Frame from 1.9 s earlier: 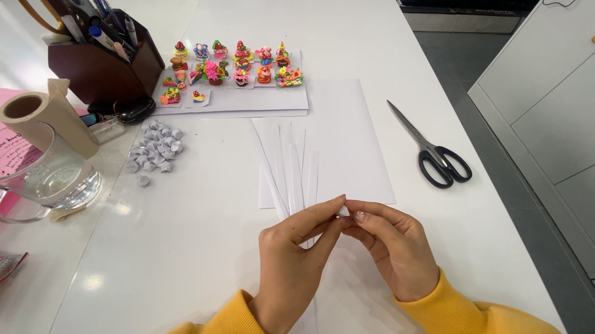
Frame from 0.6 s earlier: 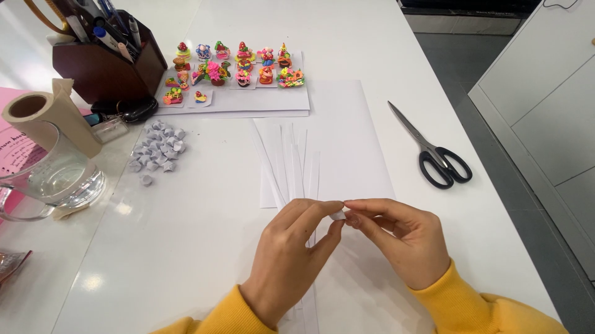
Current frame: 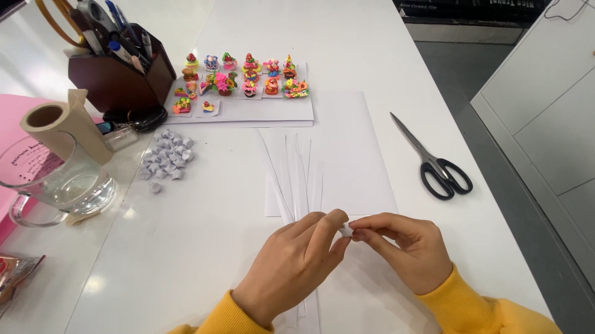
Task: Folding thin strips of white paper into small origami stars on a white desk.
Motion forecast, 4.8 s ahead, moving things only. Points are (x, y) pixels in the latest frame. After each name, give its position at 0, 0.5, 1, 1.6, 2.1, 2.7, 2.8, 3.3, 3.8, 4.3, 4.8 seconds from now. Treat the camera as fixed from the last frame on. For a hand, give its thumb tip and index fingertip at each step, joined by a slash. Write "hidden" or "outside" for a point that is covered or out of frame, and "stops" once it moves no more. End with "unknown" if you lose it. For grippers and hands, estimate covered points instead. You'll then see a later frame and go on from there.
small white paper star: (346, 230) (355, 235) (213, 153) (120, 163) stops
thin white paper strip: (287, 215) (287, 215) (287, 215) (287, 215) (287, 215) (286, 215) (286, 216) (284, 216) (371, 256) (317, 282) (303, 280)
left hand: (343, 236)/(342, 223) (344, 239)/(348, 235) (217, 162)/(213, 152) (235, 169)/(234, 157) (267, 192)/(283, 161) (259, 187)/(270, 162) (259, 187)/(272, 164) (265, 188)/(275, 170) unknown
right hand: (362, 234)/(353, 228) (363, 233)/(359, 231) (359, 232)/(356, 217) (356, 231)/(349, 217) (312, 284)/(300, 252) (325, 282)/(299, 256) (322, 289)/(301, 257) (317, 267)/(299, 265) (384, 193)/(386, 190) (347, 218)/(345, 215) (346, 228)/(340, 225)

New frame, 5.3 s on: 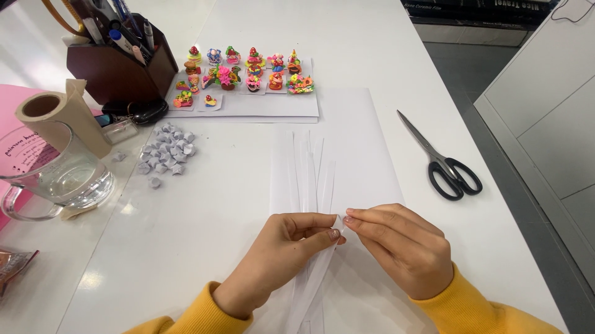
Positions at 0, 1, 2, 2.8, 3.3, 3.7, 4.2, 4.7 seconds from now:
thin white paper strip: (311, 283) (347, 290) (459, 265) (465, 247) (460, 253) (462, 254) (467, 240) (454, 242)
left hand: (335, 233)/(347, 227) (333, 213)/(333, 245) (333, 222)/(341, 210) (334, 225)/(340, 208) (333, 225)/(336, 210) (332, 222)/(342, 205) (338, 225)/(342, 218) (330, 215)/(331, 214)
right hand: (357, 225)/(351, 222) (345, 242)/(336, 237) (349, 232)/(354, 215) (355, 223)/(366, 211) (348, 228)/(354, 217) (354, 226)/(352, 212) (353, 223)/(349, 219) (355, 223)/(352, 219)

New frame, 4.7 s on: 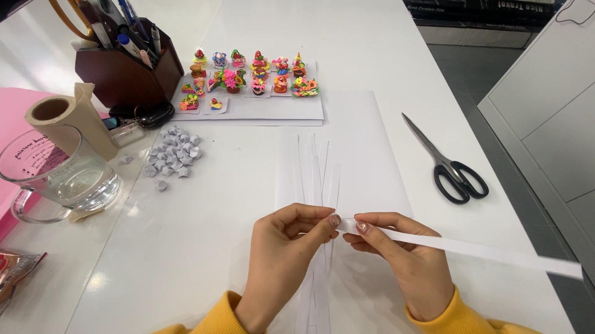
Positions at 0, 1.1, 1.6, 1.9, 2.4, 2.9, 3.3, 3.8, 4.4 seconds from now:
thin white paper strip: (460, 247) (460, 266) (462, 285) (450, 255) (436, 230) (435, 238) (424, 229) (416, 239) (410, 274)
left hand: (334, 219)/(336, 218) (338, 224)/(341, 208) (340, 235)/(357, 212) (343, 229)/(348, 217) (339, 229)/(342, 219) (341, 232)/(356, 212) (342, 230)/(345, 210) (341, 240)/(349, 215) (354, 259)/(358, 198)
right hand: (360, 226)/(356, 222) (362, 231)/(365, 218) (359, 235)/(356, 216) (361, 231)/(355, 219) (369, 224)/(363, 219) (372, 224)/(361, 215) (371, 225)/(363, 215) (358, 236)/(350, 227) (355, 238)/(356, 225)

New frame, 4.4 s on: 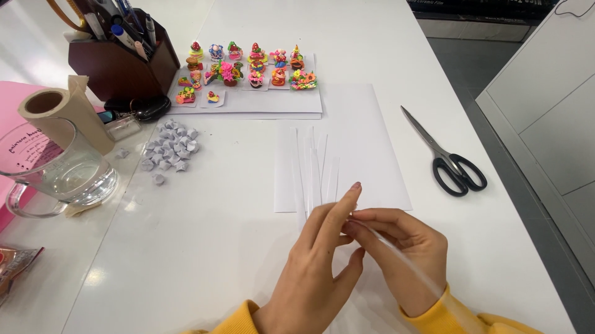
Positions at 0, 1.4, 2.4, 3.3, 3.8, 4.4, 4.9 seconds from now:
thin white paper strip: (409, 265) (407, 218) (401, 218) (388, 219) (377, 214) (363, 226) (382, 228)
left hand: (353, 250)/(357, 190) (344, 219)/(346, 202) (344, 218)/(352, 201) (340, 221)/(350, 203) (345, 220)/(344, 202) (344, 234)/(349, 203) (357, 241)/(364, 209)
right hand: (354, 230)/(356, 217) (369, 214)/(359, 205) (366, 221)/(361, 210) (371, 214)/(356, 208) (372, 217)/(363, 207) (355, 230)/(351, 221) (358, 228)/(360, 217)

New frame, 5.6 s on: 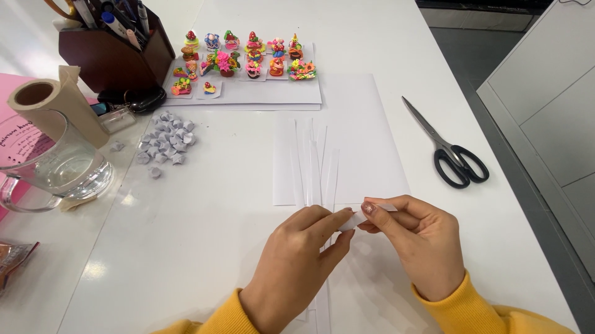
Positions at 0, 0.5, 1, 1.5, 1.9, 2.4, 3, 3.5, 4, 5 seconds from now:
thin white paper strip: (361, 216) (356, 213) (356, 218) (343, 210) (341, 213) (341, 220) (345, 220) (356, 217) (342, 212) (352, 213)
left hand: (346, 233)/(352, 211) (342, 229)/(349, 209) (343, 230)/(346, 199) (343, 220)/(341, 203) (338, 221)/(343, 202) (340, 223)/(345, 204) (345, 226)/(346, 206) (339, 221)/(350, 204) (337, 222)/(338, 198) (355, 225)/(358, 206)
right hand: (367, 208)/(365, 207) (362, 213)/(361, 215) (350, 228)/(351, 216) (361, 215)/(357, 207) (354, 223)/(357, 210) (350, 228)/(350, 207) (355, 221)/(363, 206) (353, 225)/(366, 213) (361, 214)/(350, 204) (364, 217)/(362, 202)

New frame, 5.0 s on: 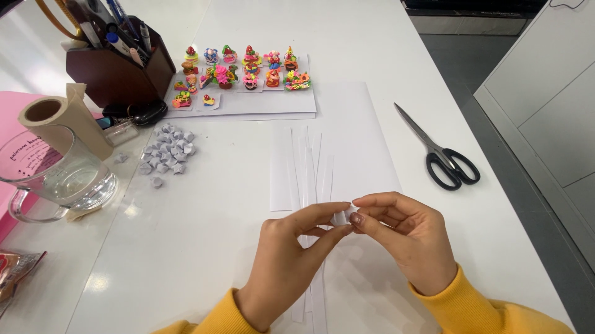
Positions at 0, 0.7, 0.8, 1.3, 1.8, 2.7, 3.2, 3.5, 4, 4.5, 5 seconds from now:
thin white paper strip: (345, 216) (324, 214) (322, 213) (322, 213) (326, 212) (321, 213) (321, 215) (323, 222) (331, 220) (333, 213) (343, 213)
left hand: (347, 227)/(350, 209) (325, 207)/(330, 197) (325, 208)/(330, 198) (325, 208)/(330, 198) (329, 212)/(334, 202) (326, 211)/(330, 198) (324, 214)/(331, 205) (328, 220)/(335, 212) (337, 223)/(345, 212) (335, 212)/(346, 203) (334, 212)/(342, 204)
right hand: (357, 220)/(354, 205) (346, 231)/(338, 223) (344, 232)/(338, 227) (341, 231)/(338, 227) (347, 224)/(346, 218) (342, 235)/(338, 226) (343, 235)/(341, 232) (340, 236)/(341, 235) (344, 235)/(351, 227) (350, 222)/(350, 223) (353, 223)/(365, 211)

